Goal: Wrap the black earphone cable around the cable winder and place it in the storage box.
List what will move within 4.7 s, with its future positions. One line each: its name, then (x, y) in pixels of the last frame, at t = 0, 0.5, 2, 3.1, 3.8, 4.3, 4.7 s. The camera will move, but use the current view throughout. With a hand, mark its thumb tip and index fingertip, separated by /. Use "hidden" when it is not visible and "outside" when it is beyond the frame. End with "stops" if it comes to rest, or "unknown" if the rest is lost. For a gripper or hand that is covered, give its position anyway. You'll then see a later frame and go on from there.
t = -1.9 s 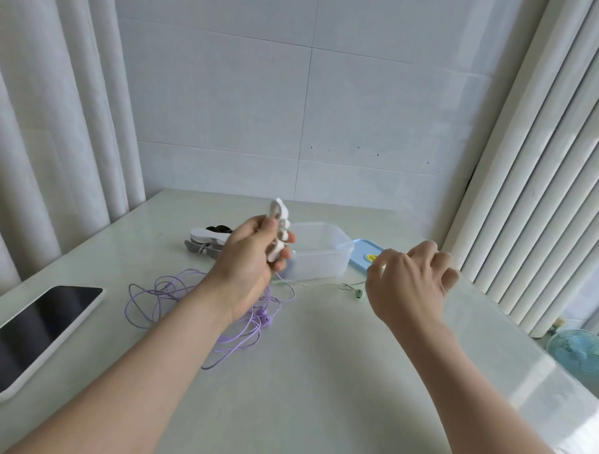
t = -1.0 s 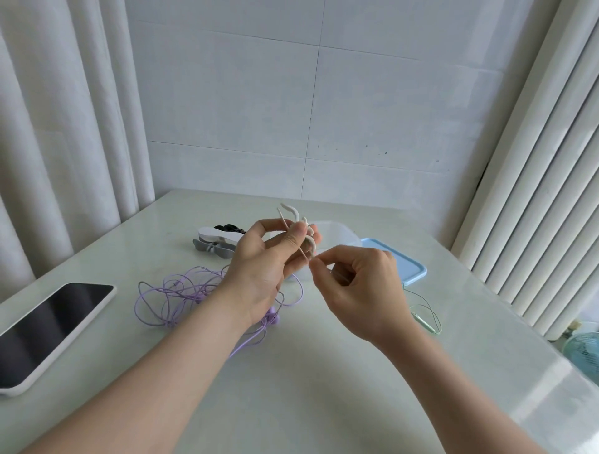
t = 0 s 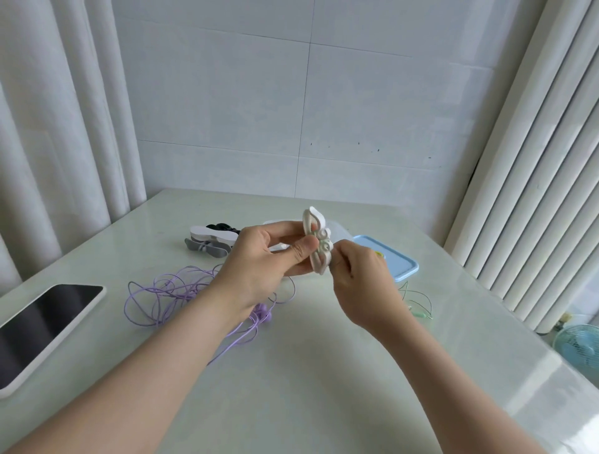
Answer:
cream cable winder: (318, 241) (302, 241) (296, 246) (333, 267) (292, 235) (317, 266) (327, 267)
green earphones: (415, 301) (343, 317) (325, 302) (344, 309) (325, 331) (352, 308) (343, 299)
left hand: (314, 241)/(319, 232) (309, 236)/(303, 235) (300, 239)/(296, 236) (327, 266)/(335, 258) (294, 224)/(286, 228) (321, 245)/(321, 255) (322, 260)/(324, 254)
right hand: (337, 253)/(338, 275) (326, 247)/(315, 263) (316, 254)/(312, 276) (349, 230)/(344, 257) (299, 273)/(297, 295) (339, 233)/(339, 239) (341, 241)/(331, 237)

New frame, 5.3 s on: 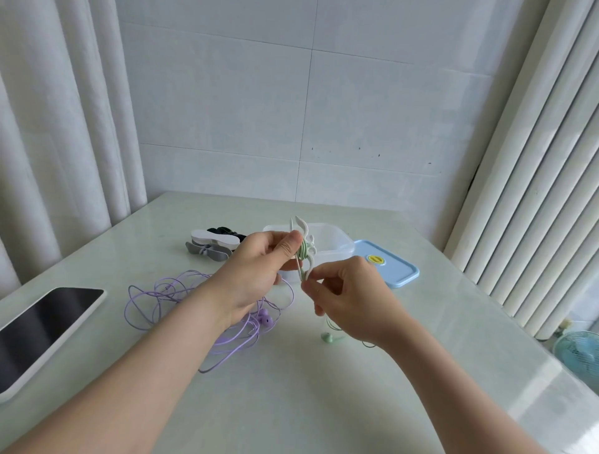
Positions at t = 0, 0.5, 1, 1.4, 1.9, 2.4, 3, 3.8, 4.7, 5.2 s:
cream cable winder: (304, 247) (304, 256) (327, 273) (309, 228) (298, 238) (305, 229) (308, 263) (320, 242) (318, 286) (328, 268)
green earphones: (318, 290) (325, 305) (326, 273) (305, 231) (296, 241) (301, 230) (310, 267) (316, 245) (318, 285) (325, 271)
left hand: (297, 232)/(305, 242) (306, 244)/(300, 241) (323, 256)/(339, 257) (294, 219)/(306, 225) (283, 226)/(297, 234) (288, 212)/(304, 227) (310, 248)/(315, 249) (309, 232)/(324, 232) (322, 271)/(330, 272) (321, 251)/(332, 252)
right hand: (310, 281)/(311, 301) (321, 257)/(326, 281) (365, 224)/(370, 249) (322, 273)/(327, 296) (302, 276)/(319, 246) (309, 261)/(299, 283) (329, 243)/(329, 275) (337, 260)/(347, 292) (334, 243)/(338, 257) (342, 237)/(329, 264)

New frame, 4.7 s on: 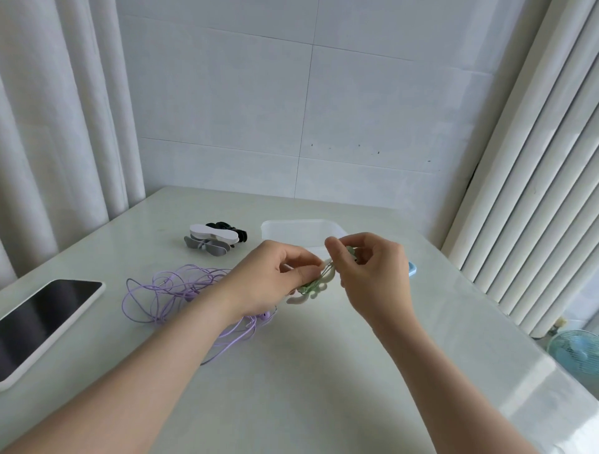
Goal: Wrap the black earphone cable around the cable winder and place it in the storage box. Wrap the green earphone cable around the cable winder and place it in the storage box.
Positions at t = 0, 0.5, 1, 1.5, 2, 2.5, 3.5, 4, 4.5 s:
cream cable winder: (315, 281) (325, 263) (337, 234) (306, 212) hidden hidden (294, 247) stops
green earphones: (315, 280) (323, 266) (336, 235) (310, 214) hidden hidden (294, 244) stops
purple earphones: (253, 320) (253, 320) (253, 320) (253, 320) (253, 320) (257, 308) (256, 308) (288, 294) (275, 302)
left hand: (320, 266)/(328, 267) (319, 246)/(330, 247) (276, 236)/(285, 233) (266, 249)/(280, 250) (262, 253)/(268, 244) (256, 248)/(269, 244) (244, 256)/(267, 254) (294, 286)/(278, 303) (278, 280)/(280, 278)
right hand: (332, 238)/(336, 252) (340, 232)/(327, 259) (330, 242)/(332, 242) (302, 214)/(311, 213) (300, 236)/(310, 241) (300, 226)/(302, 240) (321, 248)/(313, 257) (365, 232)/(384, 237) (281, 297)/(283, 278)

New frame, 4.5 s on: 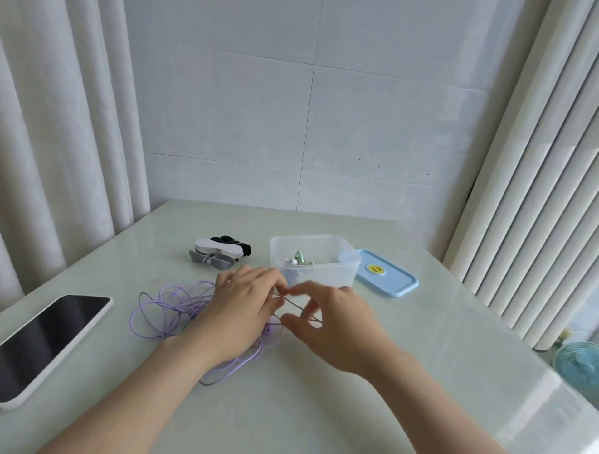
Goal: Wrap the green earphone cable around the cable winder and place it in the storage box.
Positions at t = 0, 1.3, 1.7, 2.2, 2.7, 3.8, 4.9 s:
purple earphones: (281, 318) (304, 325) (306, 318) (300, 321) (318, 322) (325, 319) (355, 328)
left hand: (283, 296)/(285, 293) (283, 319)/(278, 325) (254, 269)/(265, 273) (285, 283)/(279, 281) (239, 285)/(266, 290) (226, 301)/(245, 313) (342, 333)/(328, 349)
right hand: (286, 313)/(288, 293) (371, 297)/(377, 294) (370, 280)/(359, 267) (320, 270)/(314, 279) (370, 246)/(366, 262) (327, 275)/(324, 288) (401, 291)/(398, 298)

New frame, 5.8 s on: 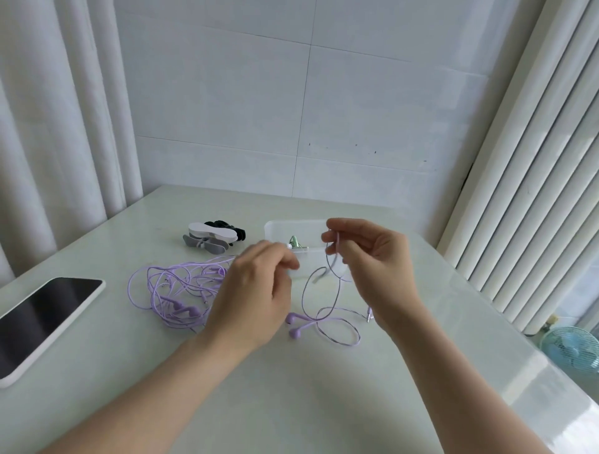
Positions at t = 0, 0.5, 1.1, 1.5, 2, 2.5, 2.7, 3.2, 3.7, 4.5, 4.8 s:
purple earphones: (327, 309) (317, 312) (317, 330) (312, 304) (297, 293) (297, 300) (301, 311) (292, 325) (307, 313) (338, 335) (329, 334)
left hand: (278, 267)/(293, 266) (305, 244)/(301, 278) (293, 298)/(309, 286) (267, 253)/(279, 267) (254, 233)/(246, 262) (267, 258)/(286, 242) (283, 284)/(296, 298) (274, 293)/(280, 300) (269, 250)/(274, 260) (229, 242)/(230, 233) (229, 252)/(224, 233)
right hand: (350, 247)/(330, 228) (330, 263)/(307, 235) (291, 283)/(291, 285) (324, 241)/(320, 224) (369, 235)/(357, 243) (339, 270)/(313, 259) (319, 262)/(308, 264) (302, 285)/(304, 298) (352, 255)/(350, 259) (304, 257)/(295, 251) (295, 252)/(288, 251)

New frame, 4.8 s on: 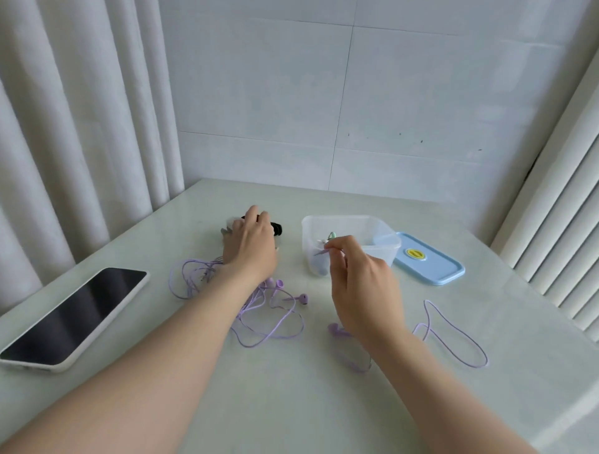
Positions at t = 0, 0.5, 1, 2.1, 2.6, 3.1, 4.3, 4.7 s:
purple earphones: (374, 342) (381, 340) (381, 335) (365, 332) (367, 331) (366, 332) (364, 337) (363, 343)
white cable winder: (234, 224) (255, 236) (280, 199) (337, 261) (332, 256) (339, 256) (325, 233) (320, 244)
left hand: (268, 247)/(262, 228) (264, 249)/(260, 236) (266, 214)/(266, 210) (334, 244)/(358, 251) (329, 238)/(315, 229) (344, 257)/(340, 240) (320, 225)/(324, 223) (318, 233)/(319, 234)
right hand: (337, 251)/(330, 249) (334, 259)/(325, 256) (350, 247)/(343, 246) (346, 258)/(346, 253) (350, 257)/(347, 261) (354, 253)/(352, 259) (347, 271)/(332, 281) (332, 284)/(331, 303)

